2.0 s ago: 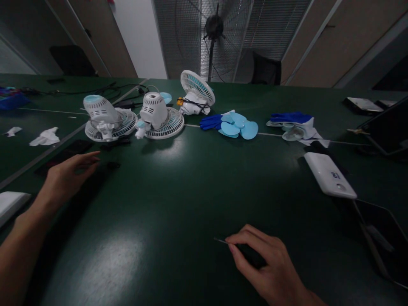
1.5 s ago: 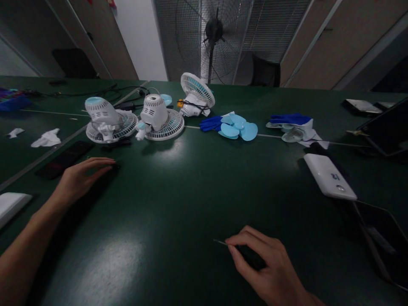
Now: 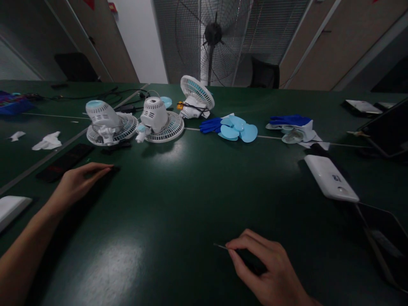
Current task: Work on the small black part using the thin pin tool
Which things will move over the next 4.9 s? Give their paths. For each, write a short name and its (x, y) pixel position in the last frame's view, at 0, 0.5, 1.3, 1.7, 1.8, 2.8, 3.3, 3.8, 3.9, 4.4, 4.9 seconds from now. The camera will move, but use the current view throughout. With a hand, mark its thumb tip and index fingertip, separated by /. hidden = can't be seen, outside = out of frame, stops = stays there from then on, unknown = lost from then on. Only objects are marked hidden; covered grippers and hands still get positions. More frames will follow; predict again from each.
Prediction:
small black part with green circuit board: (113, 169) (142, 188) (211, 236) (213, 240) (213, 239) (121, 169) (125, 168) (126, 167) (126, 167) (157, 182) (210, 236)
left hand: (109, 173)/(111, 167) (201, 239)/(217, 227) (211, 242)/(219, 237) (211, 245)/(219, 239) (210, 244)/(220, 240) (114, 176)/(114, 172) (120, 173)/(120, 165) (124, 171)/(122, 165) (124, 170)/(122, 164) (154, 187)/(157, 184) (207, 241)/(210, 237)

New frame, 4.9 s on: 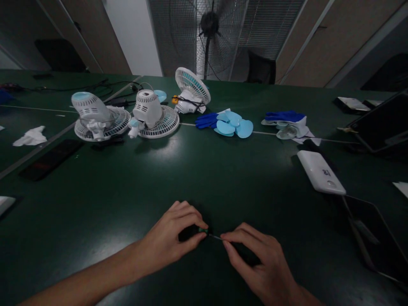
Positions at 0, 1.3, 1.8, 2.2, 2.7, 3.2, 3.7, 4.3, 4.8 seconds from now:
small black part with green circuit board: (205, 231) (203, 234) (202, 233) (201, 233) (206, 240) (129, 169) (117, 167) stops
left hand: (202, 235)/(205, 232) (203, 241)/(211, 234) (202, 240)/(207, 233) (202, 241)/(207, 234) (201, 247)/(210, 241) (128, 173)/(132, 167) (110, 176)/(108, 171) (109, 168)/(107, 162) (109, 168)/(108, 161)

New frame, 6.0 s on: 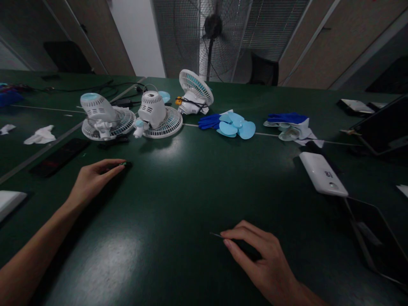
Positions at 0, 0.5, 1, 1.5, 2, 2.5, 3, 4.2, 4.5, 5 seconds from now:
small black part with green circuit board: (126, 165) (137, 170) (205, 227) (206, 232) (205, 232) (205, 235) (204, 233) (120, 163) stops
left hand: (126, 168)/(122, 162) (137, 173)/(136, 168) (204, 234)/(210, 228) (205, 239)/(211, 232) (205, 238)/(210, 232) (206, 243)/(209, 236) (207, 245)/(210, 237) (118, 169)/(115, 162) (113, 175)/(113, 163) (108, 171)/(106, 167)

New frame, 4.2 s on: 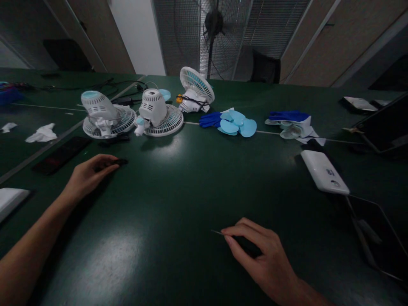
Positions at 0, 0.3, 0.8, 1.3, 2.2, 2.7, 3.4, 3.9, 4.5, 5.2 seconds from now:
left hand: (119, 167)/(115, 160) (113, 173)/(113, 161) (108, 169)/(107, 166) (107, 170)/(107, 167) (121, 164)/(118, 159) (121, 163)/(118, 160) (122, 165)/(121, 160) (118, 169)/(123, 161) (120, 166)/(122, 161) (124, 165)/(125, 160)

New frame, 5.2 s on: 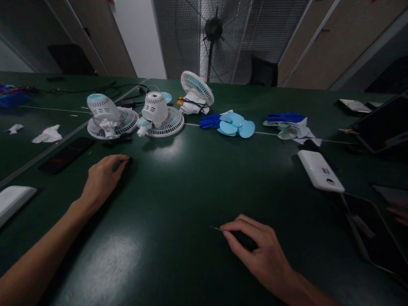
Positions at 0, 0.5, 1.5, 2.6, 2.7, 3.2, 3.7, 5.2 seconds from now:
small black part with green circuit board: (129, 160) (213, 227) (208, 227) (153, 181) (142, 170) (128, 168) stops
left hand: (129, 163)/(129, 159) (209, 238)/(216, 238) (204, 233)/(209, 227) (150, 185)/(153, 180) (141, 175)/(142, 170) (124, 173)/(123, 167) (109, 170)/(107, 171) (126, 170)/(125, 165)

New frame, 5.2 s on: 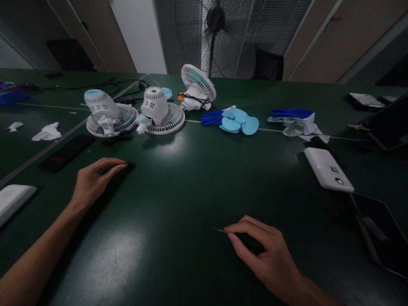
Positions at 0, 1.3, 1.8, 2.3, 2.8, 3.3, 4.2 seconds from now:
left hand: (125, 169)/(124, 163) (125, 171)/(125, 164) (124, 173)/(126, 165) (123, 174)/(126, 166) (123, 173)/(126, 166) (124, 174)/(128, 167) (115, 165)/(114, 154)

